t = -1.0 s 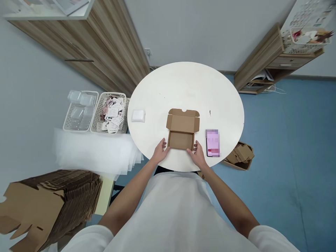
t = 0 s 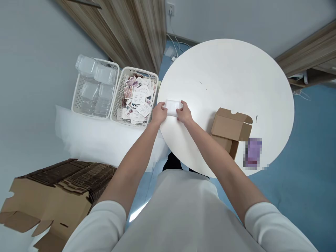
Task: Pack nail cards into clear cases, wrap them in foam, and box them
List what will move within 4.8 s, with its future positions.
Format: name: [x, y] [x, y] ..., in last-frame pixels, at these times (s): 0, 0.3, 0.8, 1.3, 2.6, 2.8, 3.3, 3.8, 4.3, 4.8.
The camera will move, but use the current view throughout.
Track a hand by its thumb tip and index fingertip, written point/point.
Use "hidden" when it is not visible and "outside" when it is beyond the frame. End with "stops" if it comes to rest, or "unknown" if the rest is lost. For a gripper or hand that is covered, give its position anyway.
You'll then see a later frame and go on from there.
brown cardboard mailer box: [229, 134] [229, 134] [229, 134] [229, 134] [226, 136] [230, 131] [229, 140] [225, 146] [220, 145] [234, 155]
white foam-wrapped packet: [173, 108] [177, 115] [223, 156] [238, 154] [254, 163] [254, 163] [254, 163] hidden hidden hidden
left hand: [166, 109]/[165, 104] [171, 118]/[170, 111] [209, 153]/[207, 145] [219, 154]/[220, 143] [212, 126]/[213, 125] [214, 124]/[214, 121] [213, 136]/[215, 126] [210, 138]/[210, 132] [207, 145]/[205, 137] [222, 152]/[217, 151]
right hand: [178, 109]/[181, 102] [182, 118]/[185, 109] [221, 154]/[223, 143] [230, 152]/[232, 140] [247, 129]/[243, 129] [249, 129]/[246, 123] [248, 144]/[246, 134] [249, 150]/[243, 142] [231, 156]/[233, 147] [251, 156]/[242, 152]

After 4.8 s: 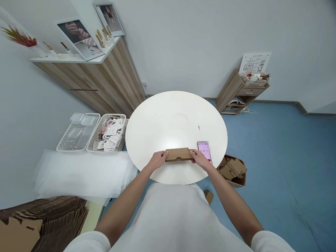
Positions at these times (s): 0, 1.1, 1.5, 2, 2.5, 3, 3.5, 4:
brown cardboard mailer box: [178, 155] [177, 147] [177, 148] [177, 149] [178, 152] [174, 155] [172, 156] [171, 161]
left hand: [167, 153]/[168, 156] [167, 150]/[167, 143] [166, 150]/[167, 143] [164, 145]/[165, 145] [167, 156]/[167, 150] [164, 165]/[164, 159] [165, 159]/[161, 156] [163, 163]/[160, 159]
right hand: [190, 151]/[188, 152] [190, 144]/[187, 142] [190, 146]/[187, 142] [190, 145]/[188, 144] [190, 151]/[189, 147] [185, 162]/[185, 160] [182, 163]/[184, 158] [179, 170]/[183, 163]

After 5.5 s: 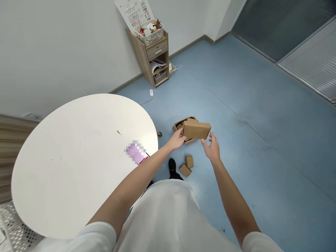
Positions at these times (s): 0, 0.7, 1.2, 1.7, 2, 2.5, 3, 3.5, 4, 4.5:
brown cardboard mailer box: [196, 130] [195, 166] stops
pink nail card: hidden hidden hidden hidden hidden hidden outside outside [13, 248] [85, 207]
left hand: [187, 137]/[187, 128] [122, 180]/[128, 172] [75, 231]/[81, 219] [65, 245]/[74, 233] outside outside outside outside outside/[3, 247] [69, 214]/[72, 203]
right hand: [203, 140]/[211, 132] [169, 156]/[174, 144] [106, 204]/[107, 196] [93, 210]/[92, 206] [61, 224]/[57, 225] outside [8, 239]/[7, 226] outside [20, 243]/[22, 227] [86, 201]/[90, 198]

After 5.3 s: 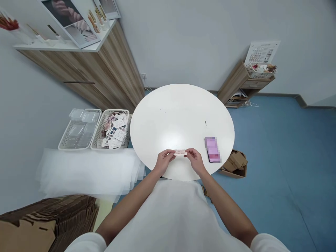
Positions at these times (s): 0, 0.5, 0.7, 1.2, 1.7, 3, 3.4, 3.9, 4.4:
pink nail card: [180, 153] [181, 153] [181, 153] [180, 153] [181, 152] [141, 133] stops
left hand: [174, 153]/[175, 153] [176, 155]/[174, 151] [176, 155]/[174, 150] [176, 156]/[176, 148] [178, 160]/[177, 147] [136, 138]/[138, 129] [136, 138]/[137, 129] [136, 138]/[135, 128] [138, 142]/[135, 133]
right hand: [188, 153]/[186, 152] [188, 156]/[188, 148] [188, 157]/[187, 148] [187, 160]/[185, 147] [188, 158]/[185, 145] [146, 137]/[145, 129] [146, 137]/[145, 129] [146, 139]/[147, 127] [156, 146]/[156, 135]

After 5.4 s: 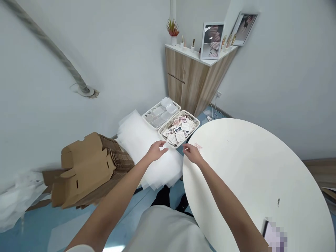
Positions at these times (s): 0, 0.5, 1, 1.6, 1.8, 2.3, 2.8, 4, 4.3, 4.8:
clear hinged plastic case: hidden [171, 107] [172, 109] [183, 123] [202, 151] [261, 240] [265, 241] [266, 249] outside outside
left hand: [169, 148]/[167, 142] [165, 112]/[167, 111] [164, 112]/[167, 110] [179, 125]/[177, 122] [197, 152]/[194, 146] [249, 222]/[244, 209] [252, 231]/[246, 214] outside/[258, 224] outside/[261, 229] outside/[262, 227]
right hand: [186, 151]/[183, 146] [180, 117]/[179, 113] [177, 113]/[178, 109] [187, 130]/[189, 131] [205, 159]/[210, 157] [268, 240]/[262, 229] [270, 246]/[270, 229] outside/[263, 242] outside/[262, 244] outside/[267, 245]

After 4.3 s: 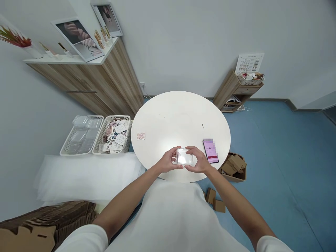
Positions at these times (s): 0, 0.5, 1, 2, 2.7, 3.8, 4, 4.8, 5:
clear hinged plastic case: [184, 157] [184, 155] [185, 153] [182, 152] [182, 142] stops
left hand: [183, 168]/[183, 148] [184, 168]/[182, 147] [179, 156]/[179, 154] [176, 159]/[176, 158] [177, 147]/[177, 145] [177, 152]/[177, 149] [177, 153]/[176, 149] [155, 157]/[154, 152] [140, 152]/[139, 146]
right hand: [186, 167]/[186, 155] [186, 164]/[186, 153] [187, 160]/[186, 150] [189, 160]/[187, 155] [188, 150]/[187, 144] [187, 152]/[186, 147] [187, 152]/[186, 148] [187, 154]/[187, 145] [171, 150]/[169, 143]

